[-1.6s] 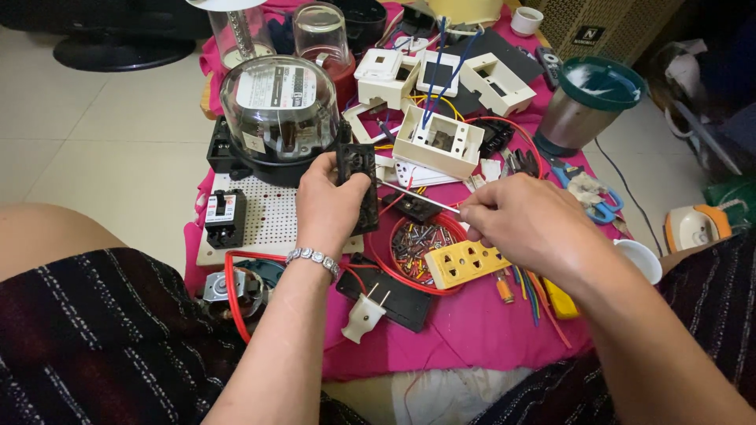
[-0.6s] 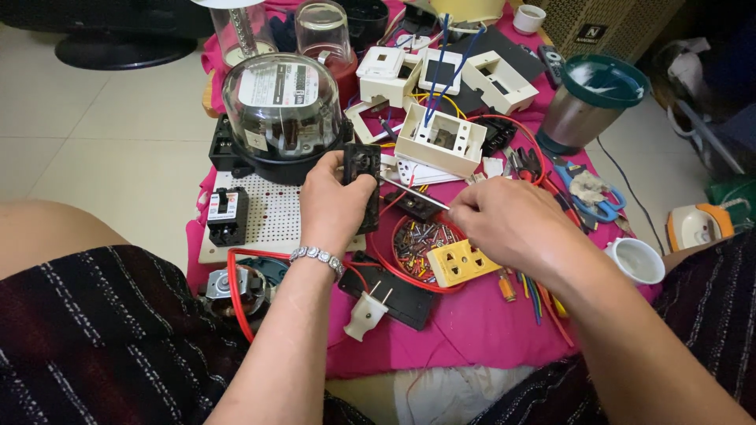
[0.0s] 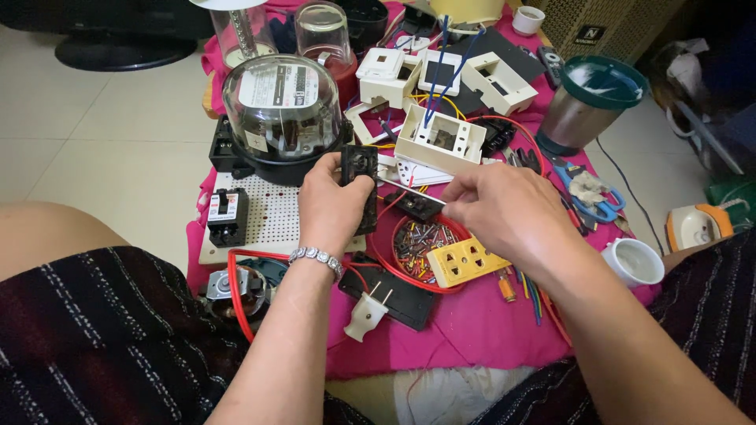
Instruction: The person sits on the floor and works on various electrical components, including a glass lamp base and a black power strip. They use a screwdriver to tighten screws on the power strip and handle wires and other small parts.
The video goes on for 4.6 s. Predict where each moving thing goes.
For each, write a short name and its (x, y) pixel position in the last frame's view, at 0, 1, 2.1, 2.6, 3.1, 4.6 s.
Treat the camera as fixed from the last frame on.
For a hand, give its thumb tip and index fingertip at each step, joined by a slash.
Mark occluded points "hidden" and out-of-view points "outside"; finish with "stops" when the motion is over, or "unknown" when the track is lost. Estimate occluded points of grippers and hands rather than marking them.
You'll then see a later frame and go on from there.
black power strip body: (360, 188) (376, 186) (391, 192) (392, 191) (395, 194) (403, 171)
long screwdriver with red handle: (451, 208) (466, 187) hidden hidden hidden hidden
left hand: (357, 184)/(357, 164) (379, 173)/(372, 162) (397, 181)/(392, 168) (395, 181)/(392, 169) (398, 185)/(398, 170) (415, 182)/(402, 163)
right hand: (457, 211)/(448, 211) (476, 199)/(467, 196) (418, 176)/(417, 164) (421, 177)/(418, 177) (423, 173)/(420, 174) (424, 180)/(421, 183)

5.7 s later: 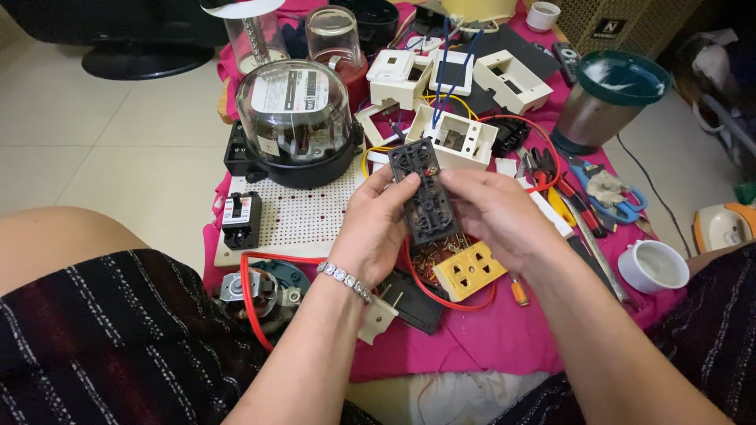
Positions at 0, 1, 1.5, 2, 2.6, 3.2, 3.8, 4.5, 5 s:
black power strip body: (423, 191) (415, 195) (411, 199) (392, 193) (383, 192) (376, 186) (378, 187) (381, 181) (382, 181)
long screwdriver with red handle: hidden hidden hidden hidden (498, 228) (573, 227) (497, 233) (499, 242) (500, 242)
left hand: (417, 177)/(411, 163) (416, 181)/(391, 155) (409, 178)/(386, 159) (396, 179)/(375, 148) (381, 176)/(360, 147) (373, 179)/(354, 147) (381, 182)/(362, 147) (385, 182)/(369, 146) (387, 182)/(373, 143)
right hand: (444, 175)/(431, 181) (427, 180)/(419, 179) (425, 183)/(415, 184) (479, 196)/(479, 197) (525, 243)/(505, 236) (594, 234)/(587, 229) (514, 264)/(499, 234) (514, 263)/(497, 246) (518, 258)/(506, 260)

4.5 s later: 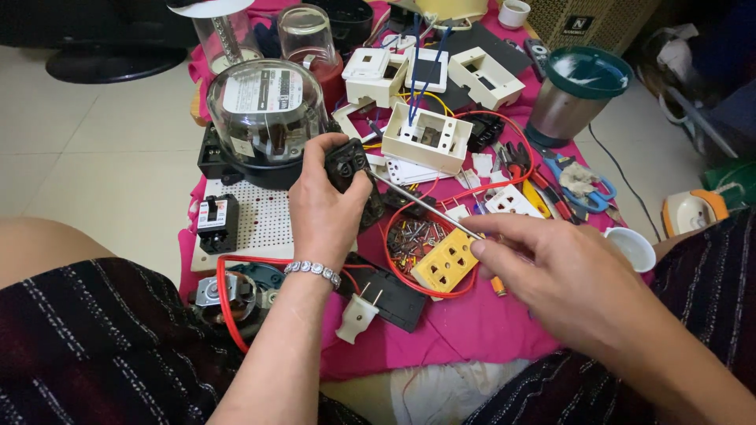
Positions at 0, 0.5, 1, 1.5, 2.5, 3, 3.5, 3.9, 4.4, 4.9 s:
long screwdriver with red handle: (470, 234) (472, 233) (475, 235) (474, 246) (473, 249) (473, 253) (478, 257) (479, 257) (481, 267) (479, 265)
left hand: (358, 179)/(341, 144) (360, 179)/(345, 140) (363, 180)/(347, 140) (363, 182)/(351, 141) (368, 182)/(356, 140) (370, 184)/(358, 142) (368, 184)/(358, 143) (371, 187)/(363, 144) (374, 190)/(367, 147) (376, 189)/(370, 147)
right hand: (484, 253)/(469, 237) (489, 249)/(478, 251) (504, 230)/(489, 258) (502, 236)/(477, 255) (497, 240)/(464, 263) (479, 265)/(469, 256) (497, 234)/(484, 284) (500, 271)/(474, 260) (498, 258)/(480, 296) (492, 264)/(468, 278)

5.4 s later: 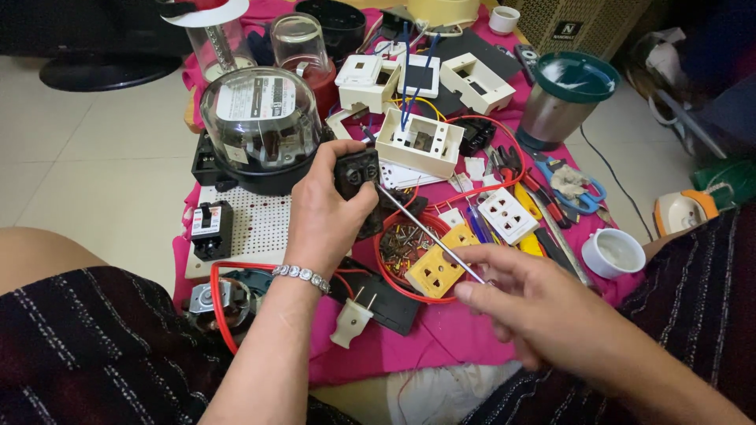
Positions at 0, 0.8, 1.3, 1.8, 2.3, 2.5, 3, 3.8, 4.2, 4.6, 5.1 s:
black power strip body: (358, 181) (364, 184) (354, 203) (374, 195) (375, 197) (370, 197) (343, 200) (345, 195) (352, 197) stops
long screwdriver with red handle: (468, 269) (486, 259) (488, 239) (455, 205) (427, 225) stops
small orange tester screwdriver: hidden hidden (478, 266) (478, 266) (478, 266) (478, 266) (478, 266) (478, 266) (478, 266) (473, 263) (482, 209)
left hand: (366, 190)/(357, 150) (369, 194)/(365, 154) (355, 192)/(341, 161) (352, 159)/(351, 150) (352, 159)/(351, 160) (344, 160)/(361, 171) (320, 171)/(329, 178) (335, 171)/(319, 175) (347, 173)/(338, 174) (352, 174)/(344, 174) (355, 171)/(349, 172)
right hand: (463, 287)/(454, 263) (508, 245)/(517, 275) (501, 231)/(507, 289) (459, 214)/(458, 204) (448, 184)/(439, 174) (504, 181)/(505, 182) (504, 222)/(503, 225) (485, 227)/(484, 232) (475, 234)/(481, 229) (462, 242)/(479, 239) (467, 212)/(468, 204)

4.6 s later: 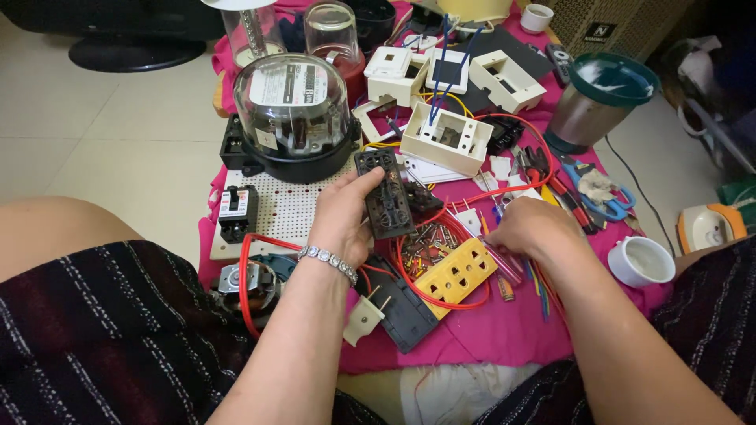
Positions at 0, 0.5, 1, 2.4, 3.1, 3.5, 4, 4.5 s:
black power strip body: (384, 194) (385, 193) (392, 195) (401, 194) stops
small orange tester screwdriver: (501, 267) (517, 211) (507, 182) (444, 211) (441, 207) (448, 204) (443, 210) (443, 207)
left hand: (383, 169)/(373, 168) (386, 166)/(379, 166) (388, 166)/(383, 168) (391, 170)/(393, 168) (391, 171)/(398, 169) (391, 173)/(396, 170) (388, 169)/(391, 170) (387, 168)/(386, 170)
right hand: (489, 244)/(506, 242) (498, 213)/(498, 206) (506, 163)/(497, 136) (441, 207)/(430, 187) (440, 202)/(431, 189) (444, 198)/(430, 189) (433, 201)/(424, 187) (432, 201)/(423, 184)

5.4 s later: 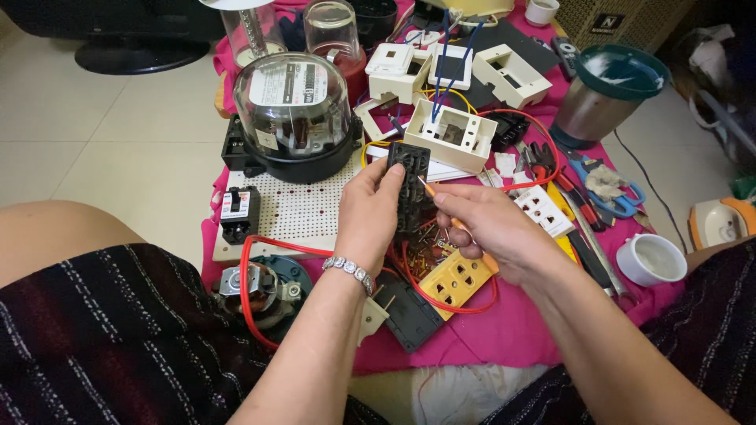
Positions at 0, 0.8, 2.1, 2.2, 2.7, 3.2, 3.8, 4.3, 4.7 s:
black power strip body: (408, 189) (399, 199) (342, 156) (342, 154) (363, 156) (367, 166) (375, 194) (361, 173) (356, 172)
long screwdriver with red handle: hidden hidden (480, 238) (480, 236) (480, 222) (491, 210) (488, 196) (476, 217) (467, 234)
small orange tester screwdriver: (455, 221) (445, 209) (523, 277) (523, 277) (523, 277) (523, 277) (523, 277) (523, 277) hidden
left hand: (397, 167)/(399, 160) (387, 172)/(390, 170) (314, 119)/(309, 133) (307, 120)/(306, 137) (336, 138)/(331, 149) (327, 136)/(336, 152) (386, 179)/(368, 181) (359, 159)/(340, 167) (343, 160)/(350, 162)
right hand: (439, 198)/(431, 187) (434, 199)/(426, 187) (487, 238)/(485, 237) (485, 238)/(484, 236) (486, 226)/(482, 228) (492, 220)/(491, 216) (494, 206)/(485, 207) (481, 233)/(465, 222) (469, 249)/(448, 227)

